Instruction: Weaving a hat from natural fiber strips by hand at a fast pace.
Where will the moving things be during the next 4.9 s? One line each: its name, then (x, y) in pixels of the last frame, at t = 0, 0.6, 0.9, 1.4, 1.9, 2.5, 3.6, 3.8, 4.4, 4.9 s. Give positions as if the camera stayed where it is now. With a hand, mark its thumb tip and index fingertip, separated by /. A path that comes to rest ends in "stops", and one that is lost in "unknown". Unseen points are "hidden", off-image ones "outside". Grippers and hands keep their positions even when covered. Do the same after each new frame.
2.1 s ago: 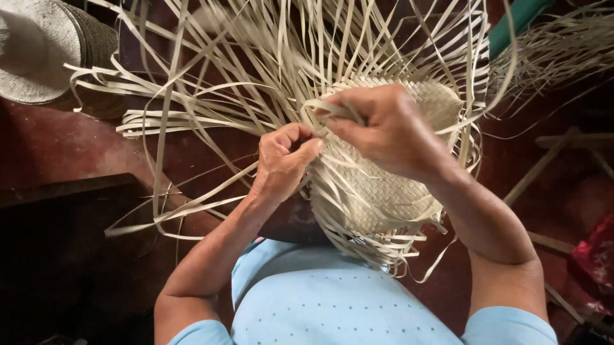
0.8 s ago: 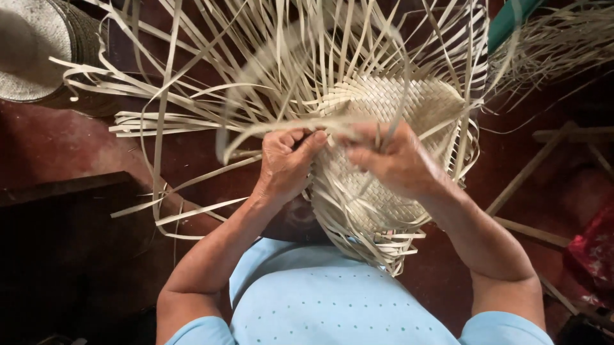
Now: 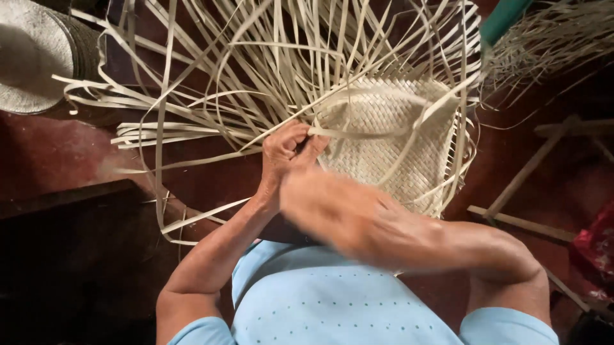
left hand: (319, 137)/(322, 139) (282, 89)/(290, 97) (182, 10)/(178, 24) (307, 139)/(310, 136) (325, 137)/(316, 135) (321, 135)/(315, 132) (325, 127)/(321, 146) (323, 126)/(316, 144) (300, 170)/(300, 163) (330, 154)/(294, 155)
right hand: (307, 207)/(294, 202) (350, 191)/(360, 203) (341, 196)/(357, 204) (342, 201)/(352, 205) (344, 204)/(345, 204) (320, 113)/(300, 118) (289, 172)/(293, 170) (226, 242)/(232, 240) (357, 91)/(353, 81) (303, 95)/(327, 101)

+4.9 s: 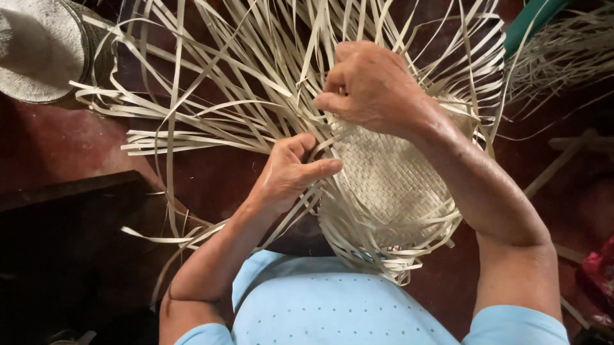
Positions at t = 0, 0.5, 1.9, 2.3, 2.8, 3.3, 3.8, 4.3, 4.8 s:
left hand: (339, 165)/(303, 163) (345, 160)/(340, 150) (313, 135)/(304, 163) (326, 146)/(320, 162) (345, 163)/(326, 169) (330, 144)/(324, 160) (345, 146)/(342, 148) (321, 145)/(311, 164) (331, 154)/(329, 154)
right hand: (314, 102)/(339, 109) (319, 99)/(323, 107) (375, 131)/(374, 138) (347, 181)/(342, 180) (342, 145)/(365, 123) (315, 97)/(343, 113) (311, 90)/(320, 95) (343, 109)/(356, 112) (334, 166)/(334, 168)

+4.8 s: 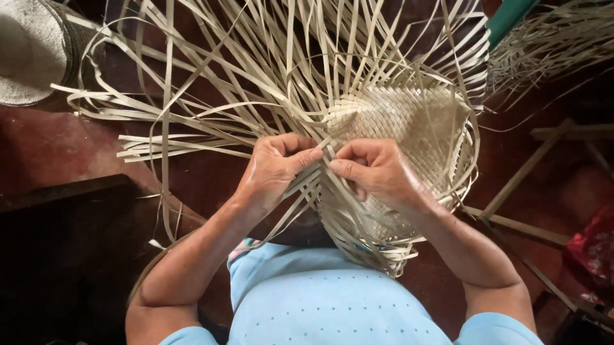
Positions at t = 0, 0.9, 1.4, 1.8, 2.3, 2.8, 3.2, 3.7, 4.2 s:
left hand: (330, 152)/(328, 151) (322, 152)/(331, 154) (328, 147)/(329, 150) (330, 144)/(331, 145) (329, 139)/(329, 137) (335, 147)/(332, 151) (325, 140)/(327, 145) (329, 141)/(327, 146) (339, 139)/(334, 158)
right hand: (333, 164)/(332, 165) (317, 127)/(313, 138) (321, 128)/(316, 135) (338, 177)/(342, 181) (342, 170)/(338, 169) (343, 125)/(319, 119) (328, 132)/(320, 130) (319, 113)/(328, 125) (349, 162)/(357, 157)

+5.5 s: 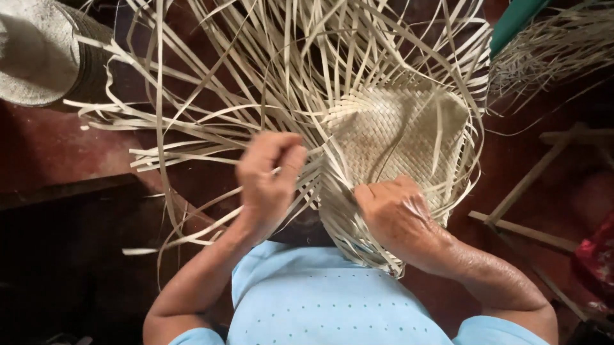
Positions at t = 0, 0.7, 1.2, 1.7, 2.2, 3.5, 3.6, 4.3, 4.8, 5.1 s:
left hand: (298, 145)/(300, 146) (339, 137)/(326, 134) (332, 127)/(326, 131) (287, 159)/(302, 145) unknown
right hand: (367, 197)/(367, 211) (348, 166)/(339, 150) (329, 143)/(328, 139) (314, 168)/(302, 168) (343, 153)/(342, 156) (325, 124)/(307, 122) (327, 122)/(310, 121) (340, 160)/(340, 163) (341, 162)/(340, 159) (349, 162)/(338, 161)

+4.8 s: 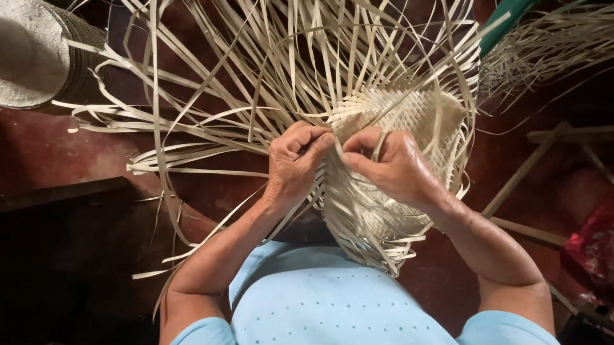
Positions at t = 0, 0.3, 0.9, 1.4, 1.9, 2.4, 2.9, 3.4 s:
left hand: (332, 136)/(335, 135) (331, 134)/(334, 135) (332, 137)/(332, 143) (331, 129)/(329, 130) (338, 128)/(339, 133) (331, 130)/(332, 131) (328, 127)/(331, 119) (259, 103)/(271, 106)
right hand: (341, 160)/(341, 156) (350, 159)/(339, 159) (382, 57)/(459, 92) (336, 117)/(330, 123) (341, 125)/(337, 126) (314, 122)/(306, 128) (324, 112)/(332, 112) (359, 130)/(362, 125)

